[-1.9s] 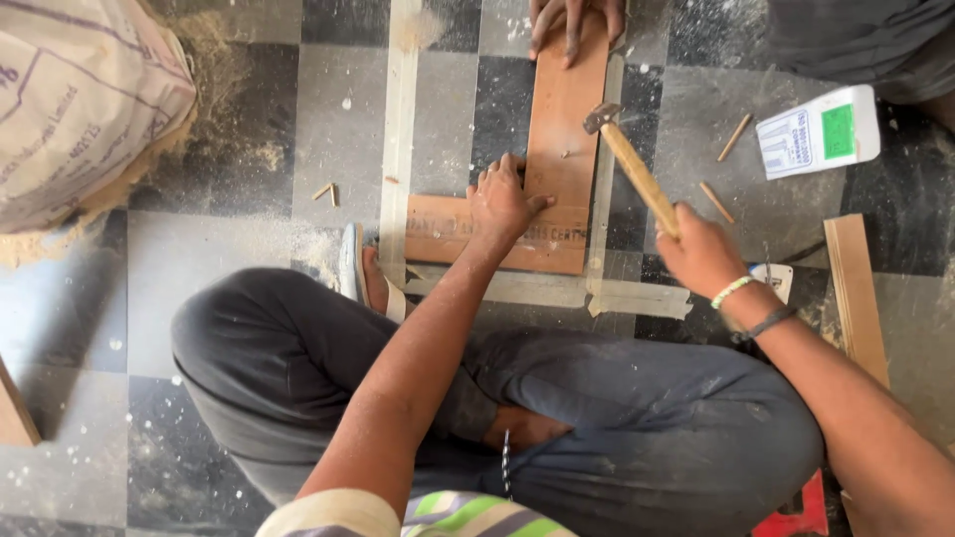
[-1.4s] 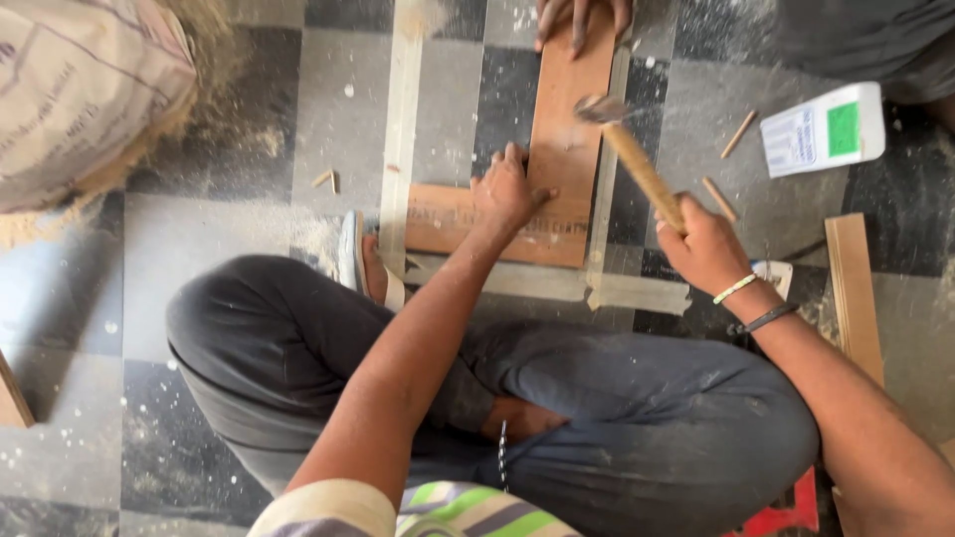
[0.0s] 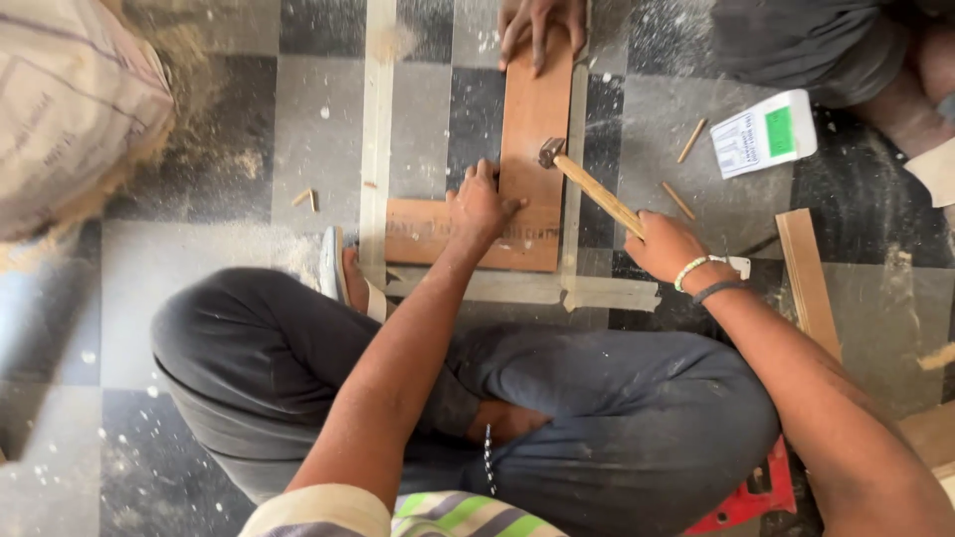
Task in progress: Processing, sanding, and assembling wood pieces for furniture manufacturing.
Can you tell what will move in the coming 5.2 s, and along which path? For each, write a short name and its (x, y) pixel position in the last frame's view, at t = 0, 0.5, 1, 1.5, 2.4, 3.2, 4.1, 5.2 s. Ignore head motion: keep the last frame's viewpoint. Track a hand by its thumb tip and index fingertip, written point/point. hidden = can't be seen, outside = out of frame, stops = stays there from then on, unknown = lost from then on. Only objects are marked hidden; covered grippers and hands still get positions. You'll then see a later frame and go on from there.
wooden-handled hammer: (603, 197) (689, 197) (699, 199) outside outside (911, 226) (838, 200) (618, 197)
white cardboard nail box with green label: (762, 134) (762, 134) (762, 134) (750, 109) (700, 159) (744, 152) stops
metal nail: hidden hidden hidden hidden hidden hidden (522, 145) (538, 164)
left hand: (526, 209)/(495, 177) (521, 207)/(500, 184) (522, 209)/(504, 184) (801, 173)/(791, 154) (726, 168)/(744, 156) (539, 159)/(534, 128) (529, 153)/(531, 153) (522, 175)/(534, 158)
right hand: (631, 236)/(642, 233) (699, 240)/(692, 238) (698, 237)/(690, 239) outside (945, 262)/(923, 257) (872, 246)/(861, 247) (806, 211)/(804, 206) (644, 251)/(650, 246)

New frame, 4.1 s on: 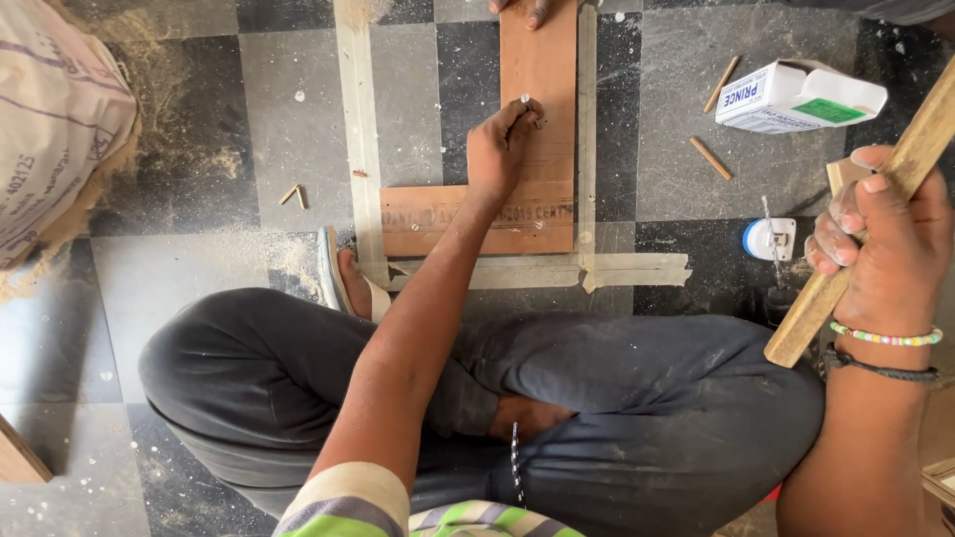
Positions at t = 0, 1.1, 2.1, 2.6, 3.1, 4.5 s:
wooden-handled hammer: (913, 161) (639, 158) (633, 149) (688, 133) (616, 172) (622, 150)
metal nail: (525, 101) (543, 122) (532, 114) stops
left hand: (534, 110)/(536, 109) (528, 135)/(540, 114) (542, 186)/(512, 133) (527, 180)/(515, 148) (525, 182)/(516, 151) (522, 187)/(511, 150)
right hand: (871, 175)/(867, 168) (670, 221)/(676, 212) (660, 215)/(665, 209) (698, 189)/(701, 193) (664, 206)/(679, 207) (646, 184)/(664, 203)

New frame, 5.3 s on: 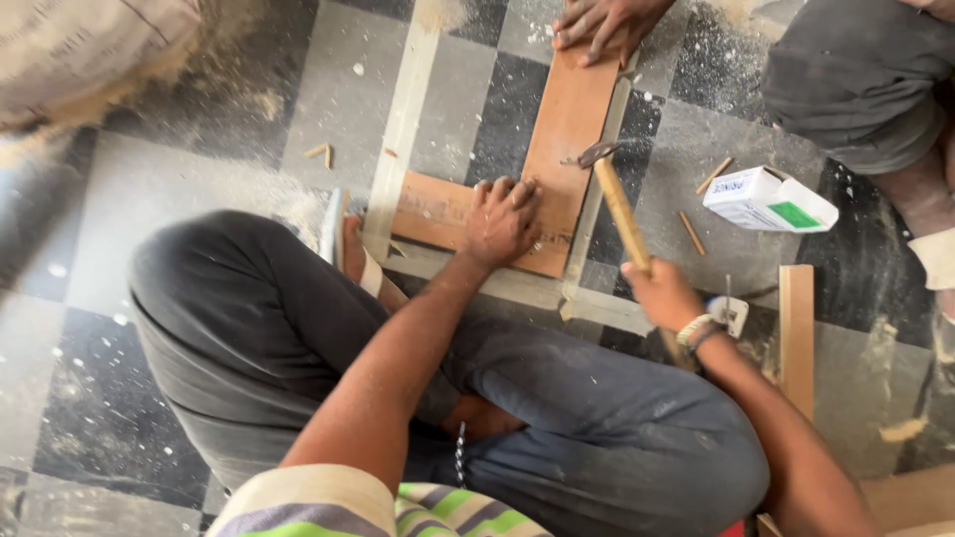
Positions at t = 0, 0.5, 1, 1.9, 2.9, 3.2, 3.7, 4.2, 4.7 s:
wooden-handled hammer: (627, 227) (616, 232) (705, 163) (800, 153) (708, 223) (944, 211) (686, 231) (701, 242) (689, 239)
left hand: (538, 229)/(539, 195) (540, 225)/(544, 192) (541, 223)/(544, 193) (544, 232)/(549, 200) (551, 228)/(557, 204) (546, 233)/(553, 203) (549, 223)/(551, 201) (618, 196)/(587, 113) (591, 161)/(564, 109)
right hand: (635, 270)/(641, 286) (631, 265)/(638, 284) (672, 244)/(675, 273) (716, 235)/(711, 247) (680, 261)/(683, 273) (716, 239)/(710, 246) (682, 277)/(684, 289) (695, 284)/(692, 297) (694, 287)/(693, 301)

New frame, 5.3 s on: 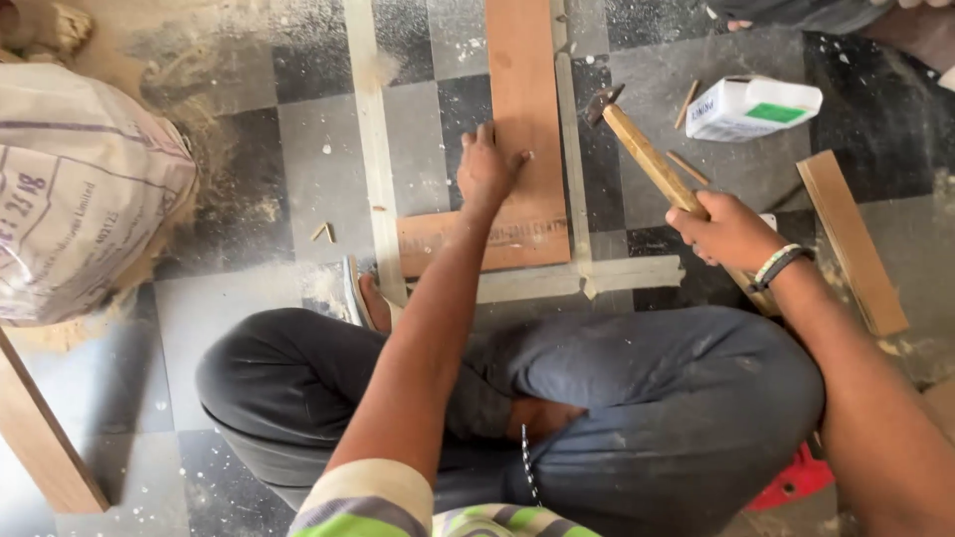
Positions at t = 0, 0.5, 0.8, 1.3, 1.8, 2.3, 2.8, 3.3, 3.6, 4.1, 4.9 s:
wooden-handled hammer: (660, 173) (658, 208) (629, 247) (612, 249) (596, 250) (616, 244) (619, 247) (628, 223) stops
narrow plywood strip: (851, 243) (851, 243) (851, 243) (851, 243) (851, 243) (851, 243) (851, 243) (851, 243) (851, 243) (834, 211) (614, 60)
left hand: (527, 157)/(487, 124) (521, 173)/(482, 135) (531, 128)/(480, 82) (531, 92)/(478, 41) (526, 91)/(477, 41) (528, 93)/(479, 41) (530, 95)/(479, 44) (548, 112)/(485, 59) (539, 104)/(474, 65) (518, 159)/(479, 110) (527, 164)/(493, 114)
right hand: (672, 218)/(687, 232) (679, 253)/(692, 262) (666, 309)/(660, 280) (644, 302)/(621, 296) (646, 289)/(614, 298) (658, 288)/(625, 295) (651, 287)/(626, 299) (727, 340)/(720, 336) (795, 478)/(808, 475) (800, 237)/(819, 224) (612, 98)/(618, 104)

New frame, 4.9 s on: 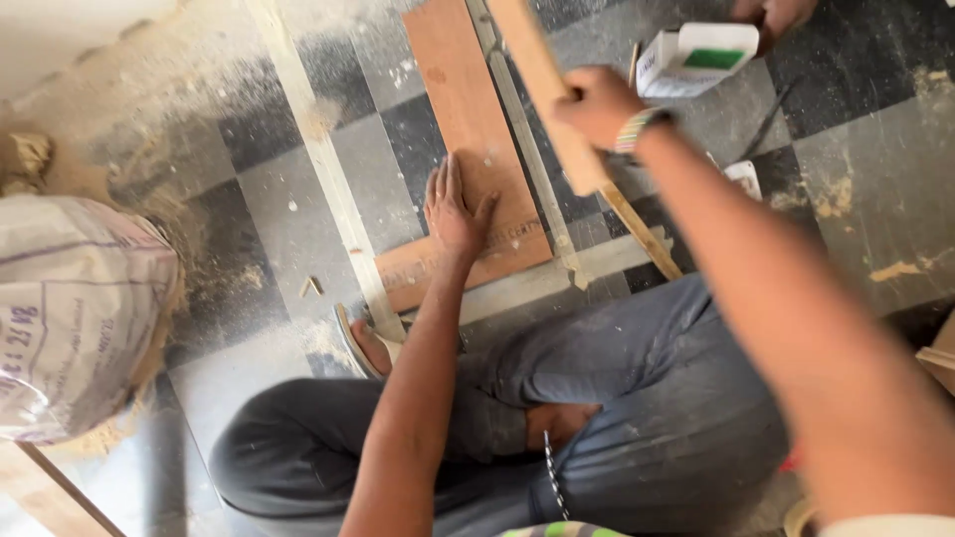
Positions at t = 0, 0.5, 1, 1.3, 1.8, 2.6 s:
narrow plywood strip: (546, 87) (492, 86) (486, 93) (484, 93) (487, 101) (516, 109)
left hand: (498, 196)/(448, 157) (490, 199)/(442, 159) (485, 192)/(435, 152) (484, 190)/(436, 148) (484, 156)/(447, 96) (487, 152)/(452, 97)
right hand: (561, 113)/(570, 114) (492, 120)/(510, 116) (496, 109)/(503, 110) (494, 113)/(502, 112) (495, 120)/(499, 116) (585, 140)/(602, 127)

